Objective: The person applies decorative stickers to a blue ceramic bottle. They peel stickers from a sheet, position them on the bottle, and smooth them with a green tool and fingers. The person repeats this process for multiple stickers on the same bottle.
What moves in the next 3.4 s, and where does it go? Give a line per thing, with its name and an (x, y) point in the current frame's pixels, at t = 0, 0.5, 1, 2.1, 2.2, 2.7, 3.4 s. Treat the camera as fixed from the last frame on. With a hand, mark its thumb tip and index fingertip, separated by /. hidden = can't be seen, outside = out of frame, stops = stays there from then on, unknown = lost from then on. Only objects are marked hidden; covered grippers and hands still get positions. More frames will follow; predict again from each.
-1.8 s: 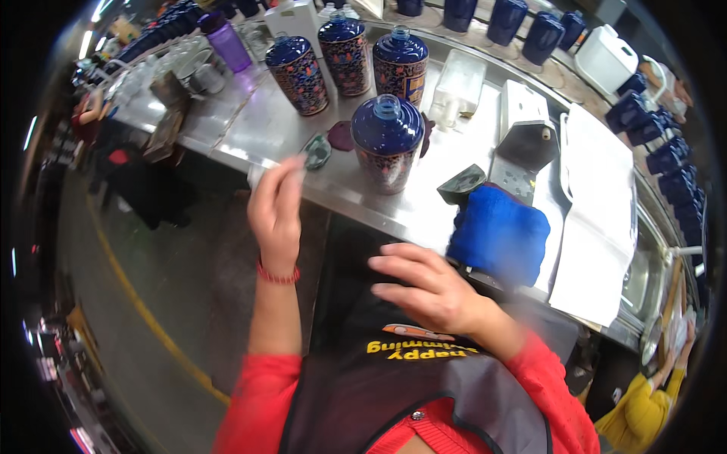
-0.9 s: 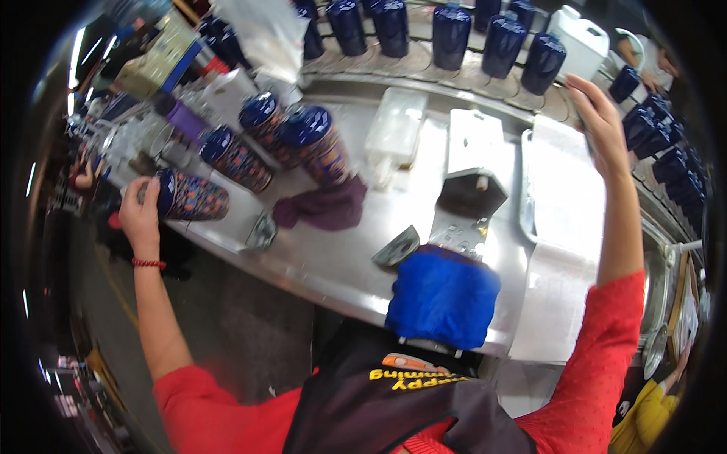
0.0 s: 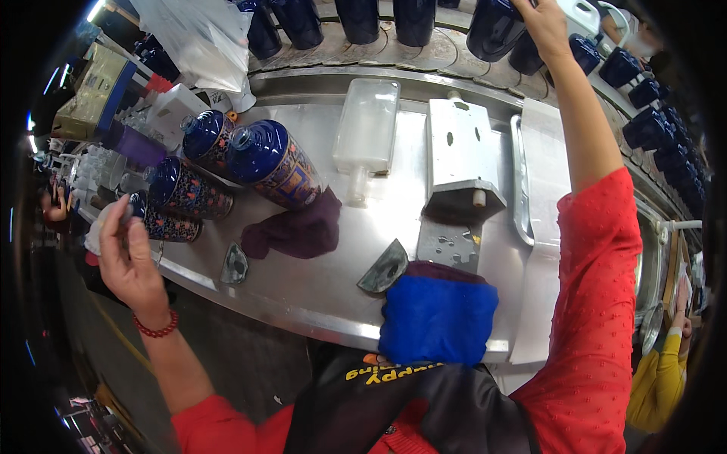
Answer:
glossy blue ceramic bottle: (496, 25) (535, 299) (521, 318) hidden hidden (629, 248) (621, 239)
left hand: (136, 222)/(123, 198) (519, 349)/(537, 198) (534, 287)/(561, 296) (394, 293)/(388, 272) (394, 291)/(391, 273) (360, 301)/(364, 284) (354, 298)/(356, 279)
right hand: outside (634, 177)/(581, 119) (584, 235)/(567, 227) (613, 247)/(615, 238) (615, 242)/(617, 235) (635, 256)/(642, 255) (634, 248)/(633, 258)

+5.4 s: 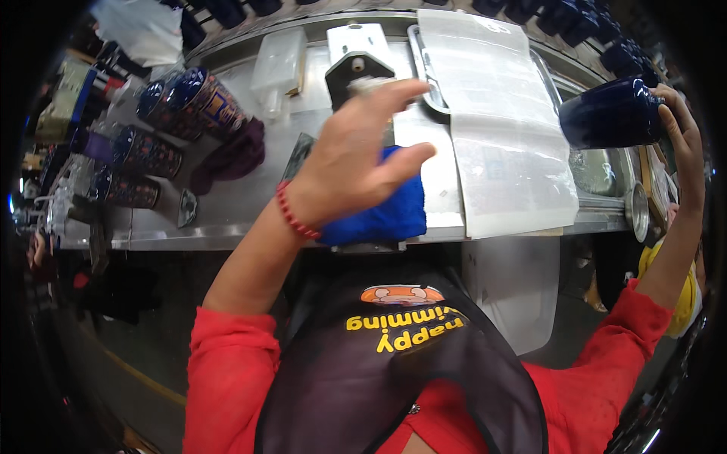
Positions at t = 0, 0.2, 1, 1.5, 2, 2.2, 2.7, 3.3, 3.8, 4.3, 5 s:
glossy blue ceramic bottle: (611, 113) (506, 105) (364, 136) (348, 124) stops
white translucent cover paper: (500, 125) (500, 125) (500, 125) (500, 125) (509, 146) (505, 109) (491, 74) (492, 24) (445, 1) (502, 43) (549, 277)
dark green scraper: hidden (582, 109) (454, 104) hidden hidden hidden hidden hidden hidden (544, 220) hidden
left hand: (412, 151)/(412, 92) (485, 172)/(463, 56) (373, 118)/(335, 90) (455, 240)/(469, 218) (477, 188)/(476, 181) (477, 84)/(474, 74) (489, 89)/(486, 86) (468, 17)/(470, 17) outside (538, 38)/(545, 30) (521, 288)/(538, 285)
right hand: (658, 104)/(649, 92) (560, 52)/(532, 46) (442, 103)/(432, 82) (541, 244)/(549, 222) (545, 242)/(555, 224) (551, 241)/(562, 223) (550, 241)/(559, 225) (553, 237)/(562, 222) (540, 214)/(545, 194) (544, 217)/(551, 182) (529, 291)/(521, 282)

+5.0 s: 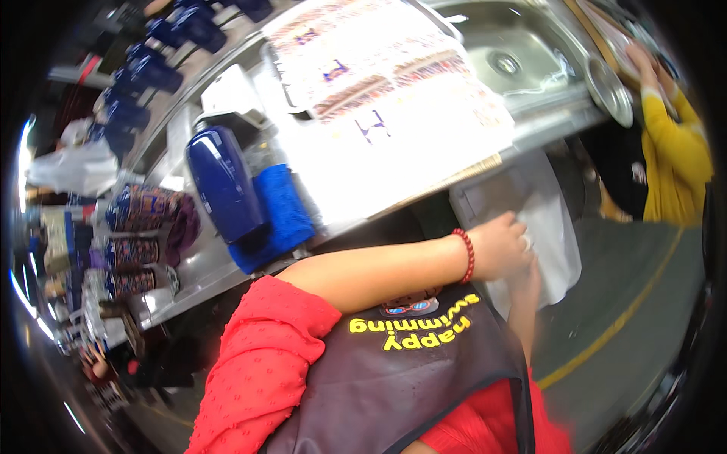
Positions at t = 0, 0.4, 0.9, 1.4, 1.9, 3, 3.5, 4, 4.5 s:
glossy blue ceramic bottle: (225, 182) (225, 182) (225, 182) (225, 182) (225, 182) (195, 193) (148, 199) stops
floral sticker with blue and gold label: (307, 34) (307, 34) (307, 34) (284, 21) (361, 33) (316, 30) (212, 135) (235, 212) (260, 180)
left hand: (504, 261)/(526, 249) (312, 274)/(314, 250) (198, 272)/(200, 260) (218, 250)/(218, 238) (232, 245)/(218, 221) (251, 230)/(202, 192) (210, 211)/(154, 166) (169, 222)/(172, 217) (207, 161)/(212, 166)
right hand: (534, 251)/(524, 241) (405, 48)/(377, 30) (327, 12)/(326, 1) (286, 1)/outside (357, 15)/(369, 12) outside (184, 100)/(186, 86) (188, 181)/(200, 160) (240, 134)/(254, 129)

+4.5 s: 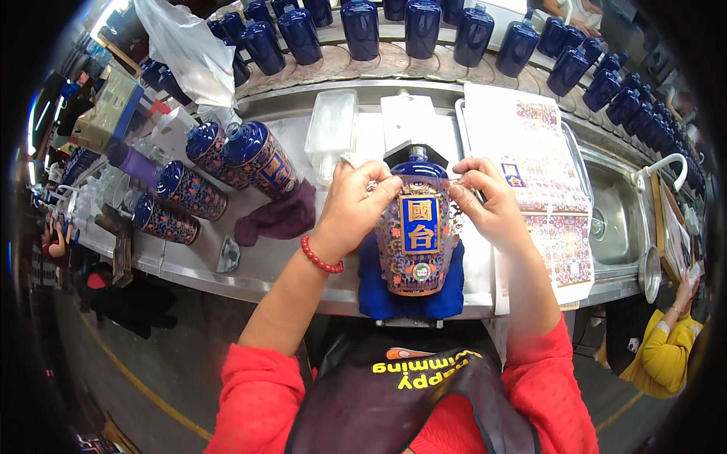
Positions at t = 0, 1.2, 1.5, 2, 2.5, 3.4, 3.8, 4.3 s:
glossy blue ceramic bottle: (418, 227) (422, 210) (420, 222) (419, 230) (418, 228) (419, 223) stops
left hand: (396, 186)/(388, 191) (416, 278)/(396, 200) (413, 310)/(372, 222) (406, 263)/(401, 203) (411, 264)/(403, 197) (409, 255)/(393, 179) unknown
right hand: (450, 192)/(458, 194) (441, 257)/(450, 203) (451, 255)/(458, 199) (437, 257)/(442, 206) (440, 256)/(445, 202) (440, 242)/(448, 186) stops

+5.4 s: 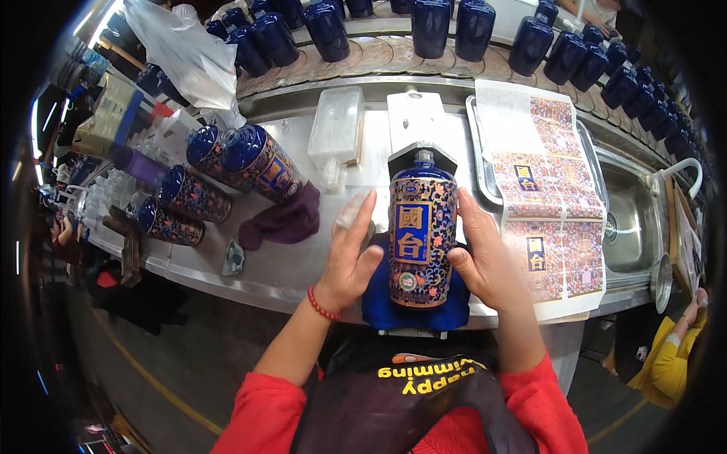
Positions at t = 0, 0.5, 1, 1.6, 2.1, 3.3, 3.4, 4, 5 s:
floral sticker with blue and gold label: (417, 237) (421, 237) (423, 237) (424, 230) (424, 229) (430, 235) (430, 235) (427, 235) (440, 229)
dark green scraper: hidden hidden hidden hidden hidden hidden hidden (478, 194) (471, 285)
left hand: (391, 265)/(374, 197) (412, 250)/(395, 183) (414, 253)/(398, 181) (409, 292)/(403, 186) (409, 292)/(404, 186) unknown
right hand: (445, 255)/(460, 193) (446, 252)/(460, 190) (447, 252)/(463, 189) (440, 298)/(459, 193) (444, 307)/(460, 189) (445, 292)/(459, 181) (445, 292)/(459, 181) (471, 238)/(471, 181) (470, 280)/(477, 269)

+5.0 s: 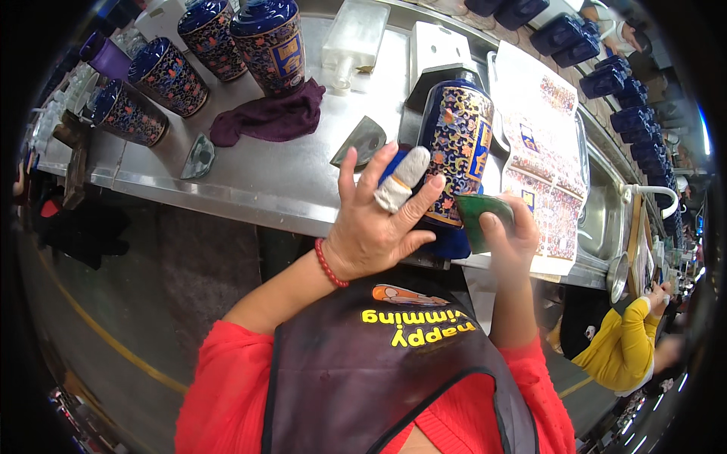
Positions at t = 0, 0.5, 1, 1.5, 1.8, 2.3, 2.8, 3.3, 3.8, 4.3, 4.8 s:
dark green scraper: (482, 218) (476, 218) (473, 221) (472, 221) (473, 220) (469, 216) (446, 243) (473, 225) (467, 225) (464, 226) (484, 128)
left hand: (435, 239)/(440, 181) (440, 260)/(422, 176) (465, 181)/(432, 97) (457, 175)/(428, 96) (452, 180)/(435, 102) (435, 214)/(437, 116) (429, 215)/(434, 113) (423, 221)/(397, 128) (463, 248)/(446, 145) (475, 188)/(445, 91) (454, 154)/(428, 91)
right hand: (483, 212)/(488, 203) (475, 211)/(483, 198) (472, 214)/(476, 203) (471, 214)/(475, 206) (474, 211)/(478, 200) (468, 209)/(474, 197) (457, 259)/(452, 243) (474, 219)/(477, 213) (469, 219)/(472, 210) (464, 221)/(467, 212) (480, 115)/(485, 110)

